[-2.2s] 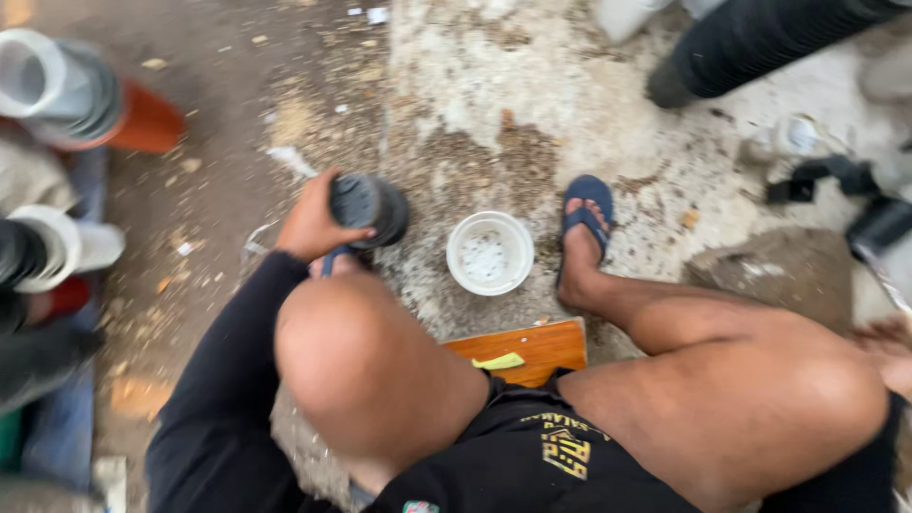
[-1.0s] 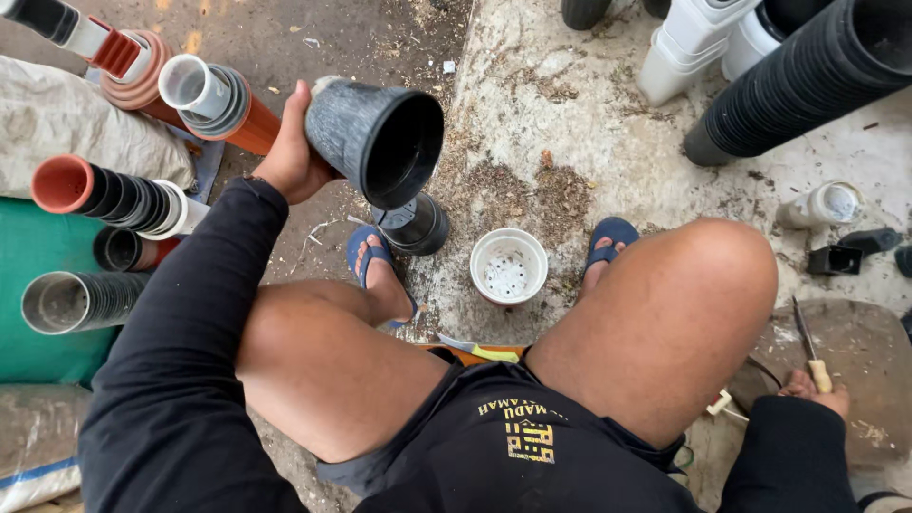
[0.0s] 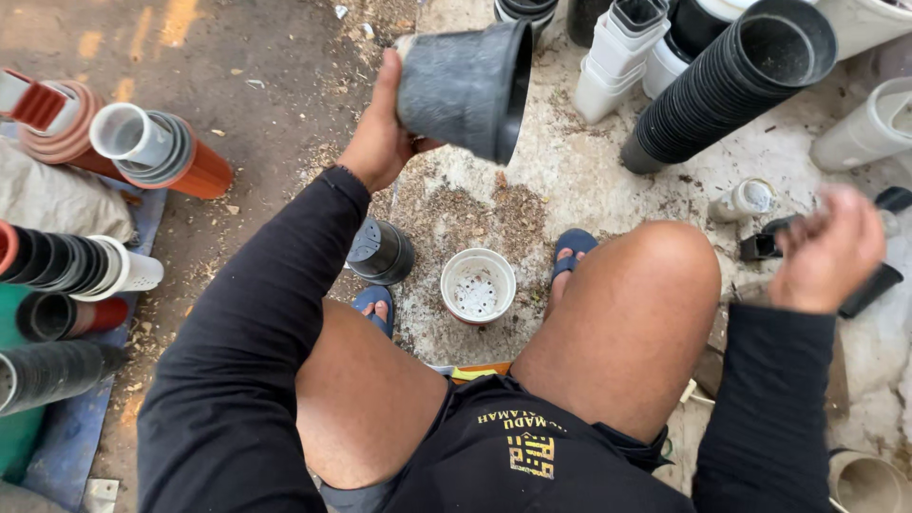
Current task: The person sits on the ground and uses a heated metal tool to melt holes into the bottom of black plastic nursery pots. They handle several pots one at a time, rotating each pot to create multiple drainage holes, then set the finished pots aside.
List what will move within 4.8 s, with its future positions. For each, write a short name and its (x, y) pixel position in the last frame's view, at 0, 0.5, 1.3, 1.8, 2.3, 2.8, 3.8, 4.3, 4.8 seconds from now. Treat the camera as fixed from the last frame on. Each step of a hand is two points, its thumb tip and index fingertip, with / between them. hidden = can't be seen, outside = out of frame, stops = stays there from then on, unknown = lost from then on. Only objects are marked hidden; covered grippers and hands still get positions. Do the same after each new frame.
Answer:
black plastic nursery pot: (510, 94) (503, 50) (559, 158) (543, 150) (527, 94) (381, 104) (245, 156) (276, 94) (357, 53)
dusty gray-black plastic pot: (453, 88) (449, 44) (453, 125) (470, 151) stops
small knife with yellow-green handle: (463, 373) (463, 373) (463, 373) (463, 373) (463, 373) (463, 373) (675, 297) (690, 277) (690, 277)
left hand: (385, 64)/(437, 74) (399, 16)/(383, 23) (467, 151)/(453, 103) (506, 170)/(490, 96) (530, 143)/(509, 55) (386, 144)/(351, 75) (248, 223)/(224, 162) (349, 187)/(182, 30) (406, 96)/outside
right hand: (831, 199)/(812, 206) (543, 8)/(522, 16) (589, 143)/(575, 140) (586, 128)/(568, 132) (612, 139)/(614, 136) (551, 255)/(553, 258) (660, 319)/(692, 317) (553, 319)/(577, 317) (569, 336)/(593, 341)

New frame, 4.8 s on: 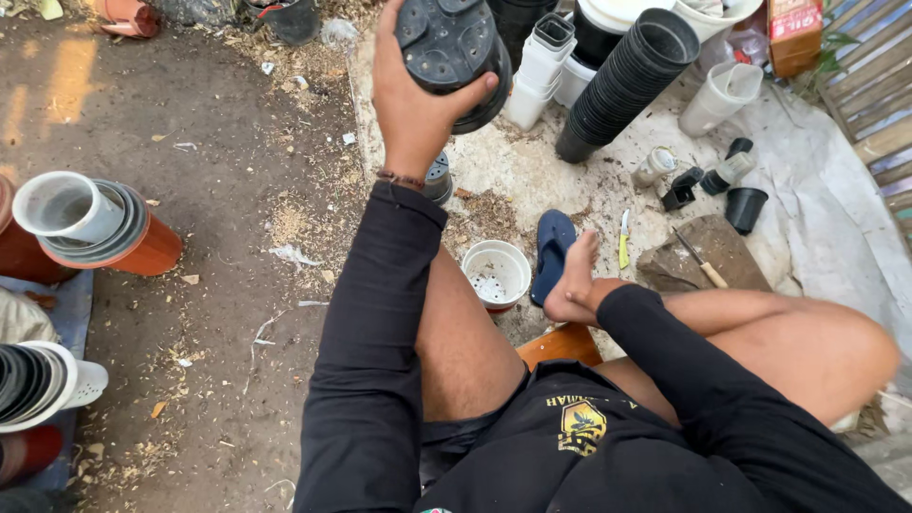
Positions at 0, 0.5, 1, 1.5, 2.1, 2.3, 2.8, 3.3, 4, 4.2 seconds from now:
black plastic nursery pot: (453, 54) (446, 67) (427, 100) (415, 132) (422, 166) (439, 160) (411, 149) (381, 154) (427, 220) (517, 189)
stack of white and red pots: (494, 275) (494, 275) (494, 275) (494, 275) (494, 275) (494, 275) (505, 227) (497, 109) (516, 117) (516, 117)
left hand: (491, 80)/outside (485, 104)/(398, 15) (456, 154)/(377, 56) (442, 188)/(374, 93) (456, 209)/(379, 125) (475, 207)/(395, 120) (448, 192)/(357, 111) (420, 201)/(316, 117) (434, 254)/(401, 168) (524, 242)/(486, 134)
right hand: (563, 291)/(577, 293) (529, 347)/(535, 312) (501, 360)/(499, 328) (492, 365)/(487, 332) (495, 396)/(473, 366) (477, 357)/(466, 332) (491, 240)/(498, 214) (489, 140)/(482, 130) (640, 348)/(635, 352) (571, 399)/(570, 408)

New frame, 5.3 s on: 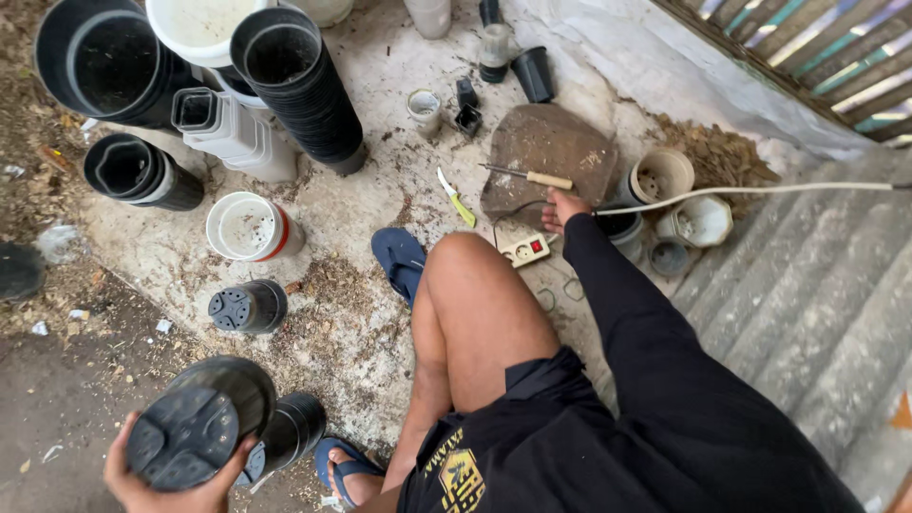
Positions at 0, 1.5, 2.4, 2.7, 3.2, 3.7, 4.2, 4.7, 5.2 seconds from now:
black plastic nursery pot: (200, 423) (227, 354) (156, 380) (160, 375) (167, 367) (165, 369) (161, 370) (164, 368) (168, 366)
soldering iron with wooden handle: (529, 175) (448, 261) (388, 352) (383, 351) (390, 347) (401, 340) stops
left hand: (248, 442)/(128, 423) (304, 382)/(177, 353) (255, 380)/(135, 382) (253, 374)/(139, 378) (257, 373)/(149, 369) (257, 375)/(127, 378) (252, 371)/(129, 379) (253, 373)/(136, 378) (262, 376)/(133, 376)
right hand: (547, 180)/(542, 198) (480, 249)/(449, 256) (388, 359)/(369, 339) (378, 360)/(360, 340) (379, 351)/(365, 335) (399, 339)/(380, 327) (389, 344)/(374, 331) (381, 341)/(370, 330) (388, 346)/(374, 334)

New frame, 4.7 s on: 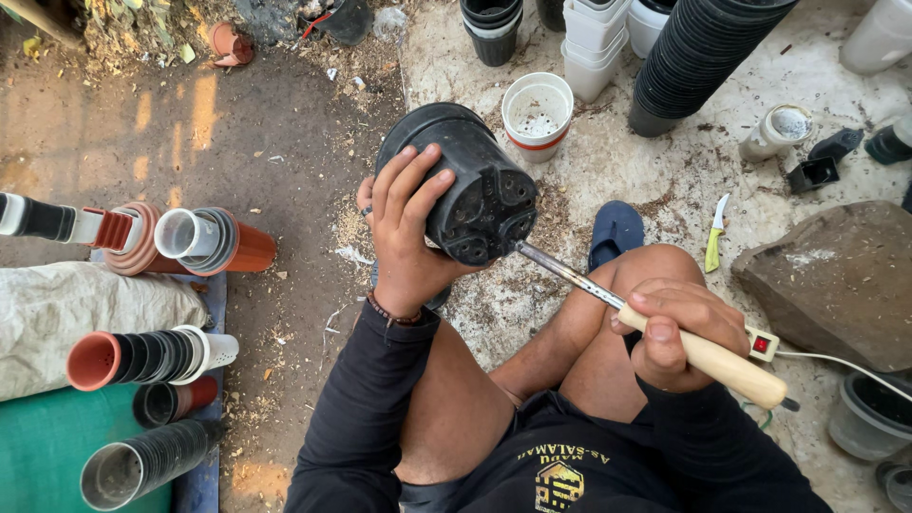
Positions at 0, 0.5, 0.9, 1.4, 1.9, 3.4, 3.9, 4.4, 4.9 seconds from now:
black plastic nursery pot: (459, 182) (460, 183) (461, 186) (464, 186) (468, 187) (472, 191) (468, 190) (474, 194) (475, 196)
soldering iron with wooden handle: (646, 323) (650, 329) (654, 322) (652, 319) (674, 327) (676, 311) (673, 329) stops
left hand: (498, 239)/(449, 175) (499, 248)/(444, 171) (498, 243)/(452, 176) (502, 250)/(460, 175) (503, 254)/(455, 174) (502, 248)/(469, 187) (502, 256)/(463, 181) (504, 254)/(472, 191) (506, 256)/(477, 194)
right hand: (658, 318)/(640, 296) (665, 329)/(645, 303) (671, 324)/(652, 298) (664, 314)/(647, 295) (698, 329)/(677, 306) (685, 295)/(666, 286) (685, 330)/(671, 300) (687, 332)/(668, 298) (684, 318)/(664, 295)

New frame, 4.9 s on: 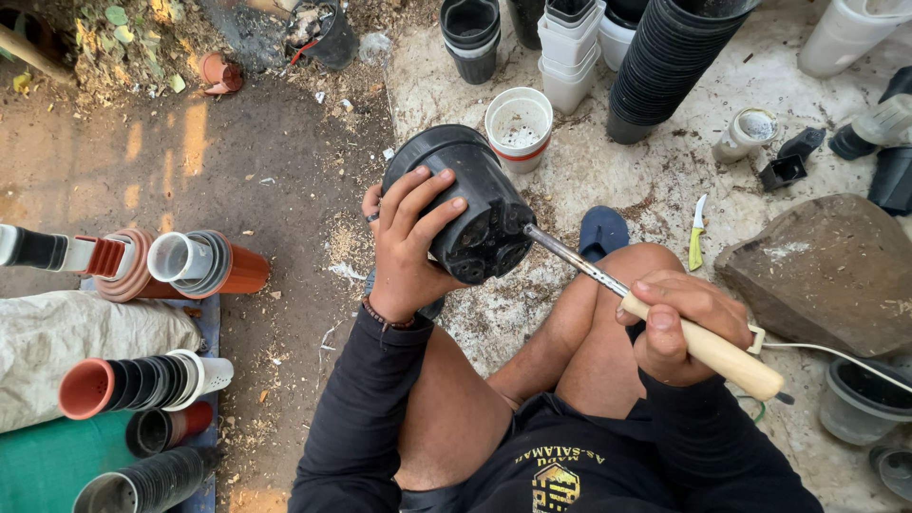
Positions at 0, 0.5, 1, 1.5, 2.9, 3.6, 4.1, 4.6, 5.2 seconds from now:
soldering iron with wooden handle: (651, 312) (652, 315) (653, 313) (649, 309) (642, 323) (640, 322) (645, 319) (664, 324) (648, 332)
left hand: (493, 260)/(461, 200) (492, 261)/(462, 198) (496, 260)/(476, 202) (495, 261)/(476, 204) (500, 267)/(484, 207) (502, 266)/(489, 208) (501, 267)/(492, 210) (500, 268)/(486, 206) (502, 267)/(496, 212)
right hand: (662, 306)/(643, 287) (666, 314)/(653, 289) (675, 317)/(654, 289) (664, 304)/(646, 287) (654, 319)/(641, 297) (651, 320)/(639, 295) (658, 306)/(640, 292) (686, 326)/(663, 300) (661, 328)/(646, 305)

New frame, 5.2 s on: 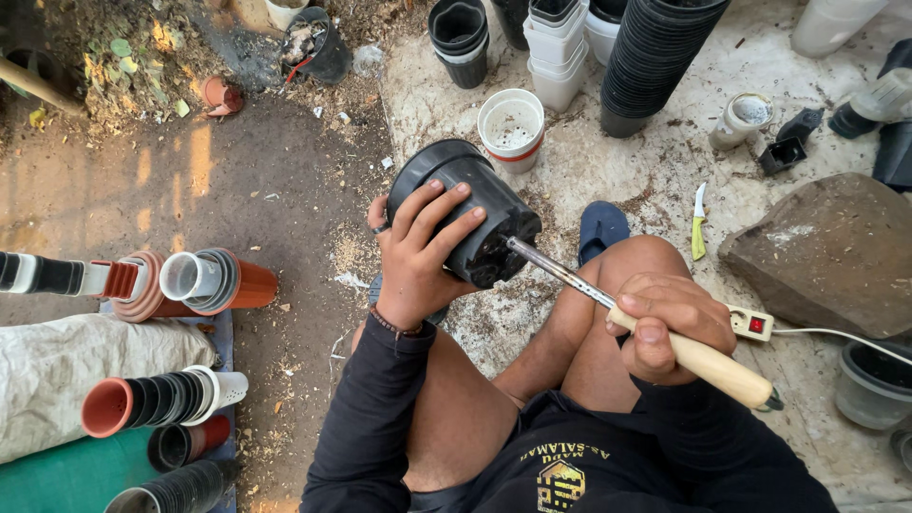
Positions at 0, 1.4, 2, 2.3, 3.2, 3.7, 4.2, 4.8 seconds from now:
soldering iron with wooden handle: (637, 322) (631, 318) (624, 316) (625, 317) (637, 304) (617, 328) (609, 325) (624, 308)
right hand: (648, 318)/(633, 296) (648, 316)/(632, 296) (640, 313)/(623, 294) (641, 317)/(625, 295) (663, 299)/(641, 289) (626, 322)/(608, 305) (615, 321)/(603, 303) (639, 302)/(618, 289)

